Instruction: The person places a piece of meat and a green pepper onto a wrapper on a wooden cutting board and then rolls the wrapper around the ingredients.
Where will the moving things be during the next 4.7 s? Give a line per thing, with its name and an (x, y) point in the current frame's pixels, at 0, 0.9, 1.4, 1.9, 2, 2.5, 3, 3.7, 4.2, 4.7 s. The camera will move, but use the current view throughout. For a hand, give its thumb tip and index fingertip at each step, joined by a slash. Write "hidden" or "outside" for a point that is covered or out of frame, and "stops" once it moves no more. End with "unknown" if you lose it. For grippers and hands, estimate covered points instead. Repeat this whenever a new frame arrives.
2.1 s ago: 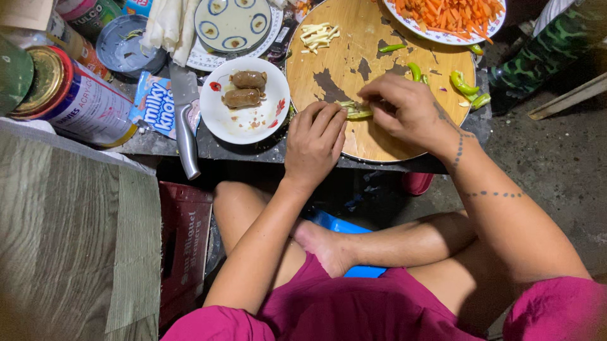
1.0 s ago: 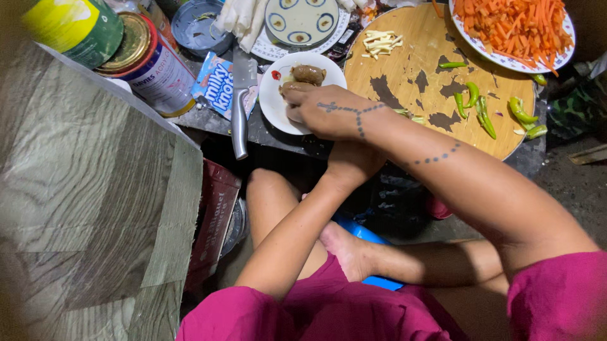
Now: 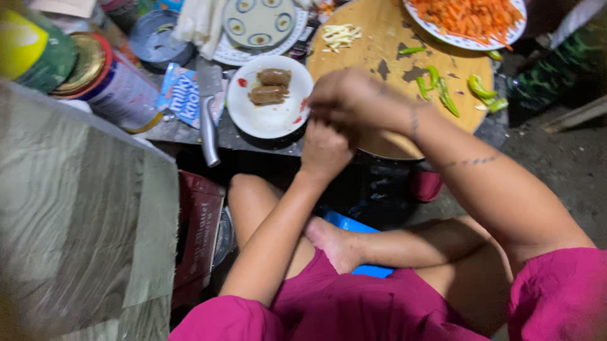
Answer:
slit green pepper with filling: hidden (370, 107) (359, 108) (350, 109) (351, 107) (368, 109) (365, 108) (358, 107) (370, 108) (365, 110)
small bunch of cheese strips: hidden hidden hidden hidden hidden hidden (330, 40) (357, 101) (364, 105) (361, 108)
left hand: (356, 134)/(353, 119) (356, 115)/(353, 95) (351, 113)/(351, 89) (350, 116)/(345, 80) (350, 116)/(344, 80) (350, 117)/(343, 80) (347, 116)/(343, 83) (349, 115)/(344, 80) (347, 116)/(351, 99) (347, 117)/(352, 98)
right hand: (322, 116)/(314, 110) (376, 99)/(375, 93) (364, 114)/(360, 100) (354, 108)/(356, 94) (358, 108)/(356, 92) (376, 61)/(371, 53) (339, 44)/(340, 35) (362, 106)/(364, 94) (361, 53)/(355, 33) (371, 114)/(367, 104)

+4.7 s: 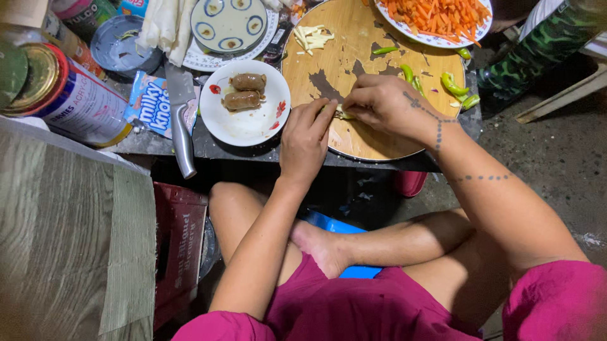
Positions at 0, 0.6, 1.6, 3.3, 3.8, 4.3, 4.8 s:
slit green pepper with filling: (345, 113) (347, 113) (383, 94) (467, 80) (438, 100) (367, 132) hidden
white spring roll wrapper: hidden hidden hidden (338, 98) (388, 111) (376, 106) (376, 112)
small bunch of cheese strips: (341, 111) (341, 111) (379, 91) (462, 71) (430, 92) (358, 128) hidden
left hand: (328, 120)/(332, 101) (330, 121)/(325, 90) (341, 69)/(341, 45) (414, 45)/(420, 37) (368, 169)/(371, 142) (348, 154)/(352, 142) (363, 143)/(364, 135)
right hand: (352, 116)/(347, 107) (349, 130)/(339, 90) (386, 106)/(389, 82) (456, 84)/(483, 52) (429, 100)/(445, 70) (367, 141)/(370, 125) (392, 148)/(392, 131)

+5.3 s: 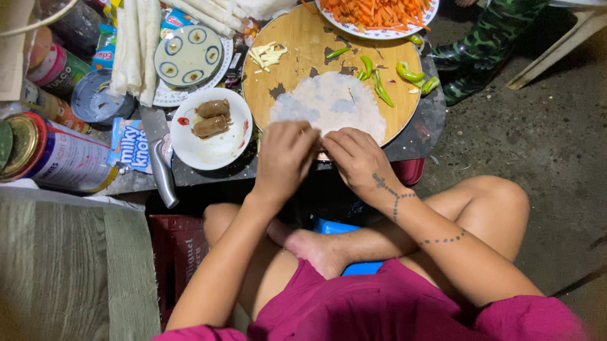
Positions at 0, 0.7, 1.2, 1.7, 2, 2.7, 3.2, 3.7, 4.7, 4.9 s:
white spring roll wrapper: (327, 112) (321, 106) (326, 105) (321, 101) (319, 101) (308, 105) (304, 122) (289, 119) (293, 117) (274, 125)
left hand: (315, 143)/(313, 126) (311, 138)/(312, 128) (313, 141)/(314, 125) (303, 132)/(311, 116) (304, 128)/(307, 113) (298, 127)/(298, 117) (295, 152)/(295, 132) (289, 150)/(287, 130) (284, 149)/(283, 124) (290, 154)/(287, 143)
right hand: (334, 158)/(324, 137) (328, 138)/(324, 128) (332, 146)/(328, 121) (335, 131)/(329, 114) (334, 128)/(326, 113) (327, 122)/(318, 107) (278, 79)/(254, 59) (220, 64)/(174, 41) (271, 75)/(224, 48) (210, 70)/(152, 37)

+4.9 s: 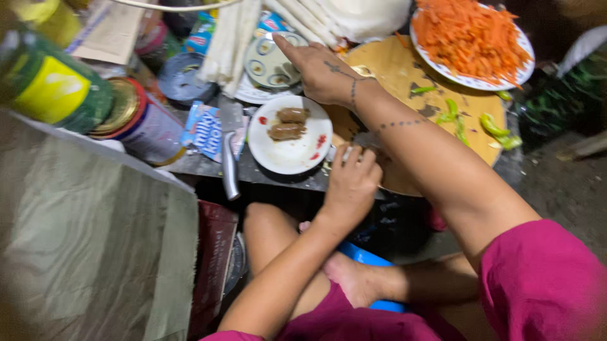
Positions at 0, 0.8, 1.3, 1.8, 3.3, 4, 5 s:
white spring roll wrapper: (365, 147) (387, 143) (398, 145) (394, 143) (380, 123) (403, 149) (400, 146)
left hand: (373, 179)/(373, 167) (371, 170)/(380, 147) (376, 166)/(383, 143) (387, 153)/(384, 128) (391, 124)/(391, 125) (386, 164)/(391, 149) (385, 158)/(391, 142)
right hand: (312, 77)/(275, 35) (399, 152)/(386, 106) (418, 147)/(415, 105) (403, 169)/(401, 144) (414, 142)/(417, 117) (410, 105)/(407, 63) (422, 154)/(413, 107)

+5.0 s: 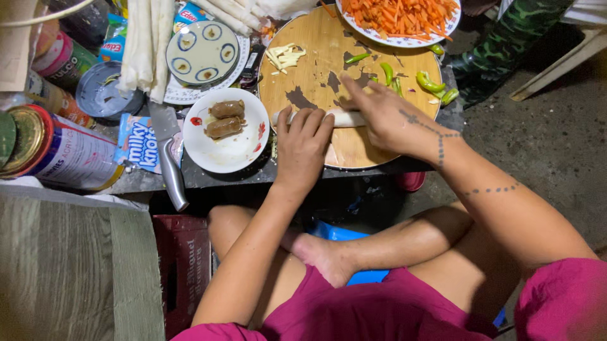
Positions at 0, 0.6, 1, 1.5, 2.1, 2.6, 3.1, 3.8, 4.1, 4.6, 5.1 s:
white spring roll wrapper: (340, 118) (338, 118) (336, 115) (335, 107) (331, 85) (336, 93) (255, 4) outside outside stops
curved green pepper: (429, 84) (429, 84) (429, 84) (429, 84) (429, 84) (429, 84) (429, 84) (429, 84) (429, 84) (421, 83) (333, 102)
left hand: (328, 133)/(330, 116) (330, 137)/(331, 125) (330, 125)/(330, 110) (331, 114)/(325, 85) (309, 99)/(286, 72) (347, 98)/(343, 78) outside/(251, 0) outside outside (422, 79)/(425, 72) (345, 106)/(336, 95)
right hand: (362, 122)/(342, 76) (354, 123)/(333, 77) (342, 128)/(340, 112) (341, 112)/(338, 95) (346, 103)/(340, 102) (362, 120)/(346, 125) (377, 107)/(374, 90) (366, 102)/(363, 86) (365, 107)/(361, 92) (359, 130)/(363, 126) (371, 115)/(368, 103)

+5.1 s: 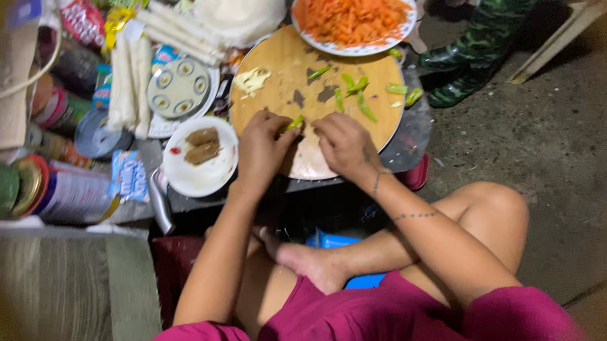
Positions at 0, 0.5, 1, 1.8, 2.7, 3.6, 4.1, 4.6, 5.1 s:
curved green pepper: (295, 123) (295, 129) (301, 139) (307, 127) (304, 133) (303, 133) stops
brown sausage: (202, 152) (202, 152) (202, 152) (182, 162) hidden hidden hidden hidden (210, 177)
left hand: (298, 129)/(289, 120) (278, 140)/(268, 119) (291, 149)/(268, 120) (287, 145)/(280, 131) (285, 146)/(276, 127) (284, 148)/(275, 130) (283, 148)/(274, 131) (285, 146)/(274, 129) (289, 145)/(278, 133)
right hand: (322, 135)/(316, 125) (317, 129)/(310, 122) (264, 85)/(263, 80) (199, 160)/(193, 154) (198, 167)/(201, 156) (200, 161)/(201, 156) (191, 180)/(189, 168) (206, 173)/(205, 168) (204, 152)/(198, 159)

